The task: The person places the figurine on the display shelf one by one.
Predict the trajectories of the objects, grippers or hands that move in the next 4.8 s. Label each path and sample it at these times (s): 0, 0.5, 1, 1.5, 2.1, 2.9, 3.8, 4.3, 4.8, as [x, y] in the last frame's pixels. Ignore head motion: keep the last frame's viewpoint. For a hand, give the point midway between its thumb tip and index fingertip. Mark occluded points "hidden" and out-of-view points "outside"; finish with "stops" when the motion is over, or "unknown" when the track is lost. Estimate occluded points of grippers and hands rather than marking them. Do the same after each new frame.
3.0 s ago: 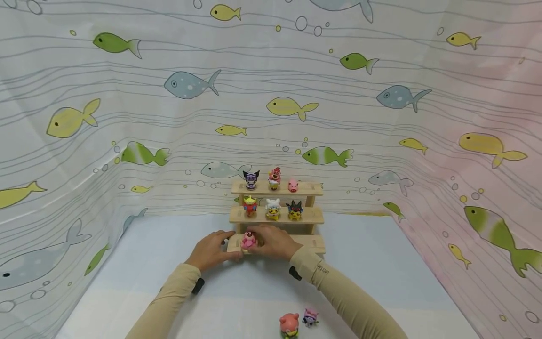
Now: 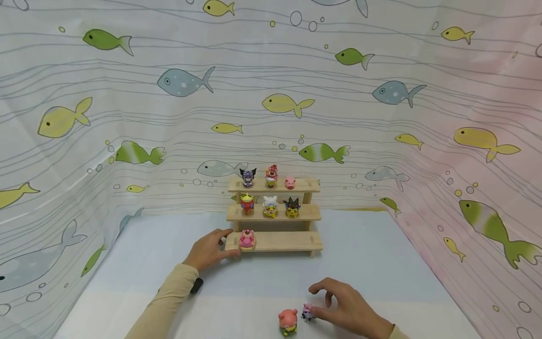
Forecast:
small purple figurine with pink hat: [308, 312] [309, 311] [308, 310] [307, 309] [306, 297] [299, 270] [285, 246] [277, 237] [271, 236]
right hand: [306, 303] [304, 311] [302, 313] [301, 311] [300, 299] [293, 273] [279, 246] [270, 237] [264, 235]

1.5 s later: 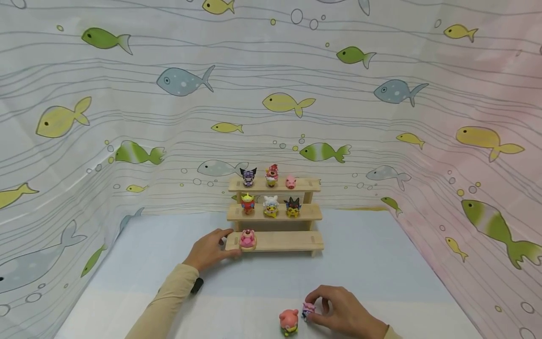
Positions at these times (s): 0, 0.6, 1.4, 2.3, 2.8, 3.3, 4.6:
small purple figurine with pink hat: [308, 310] [307, 297] [300, 271] [286, 246] [277, 237] [272, 236] [271, 237]
right hand: [302, 312] [301, 299] [294, 273] [280, 247] [271, 237] stops

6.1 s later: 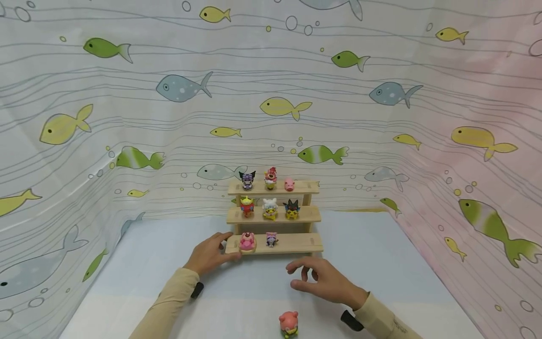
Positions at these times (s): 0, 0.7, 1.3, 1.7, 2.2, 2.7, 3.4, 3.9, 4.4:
yellow figurine with coral pink hood: [289, 324] [289, 324] [288, 324] [288, 325] [288, 324] [287, 317] [296, 271] [296, 253] [295, 240]
right hand: [285, 279] [287, 310] [286, 321] [285, 324] [284, 324] [282, 316] [291, 272] [291, 254] [291, 241]

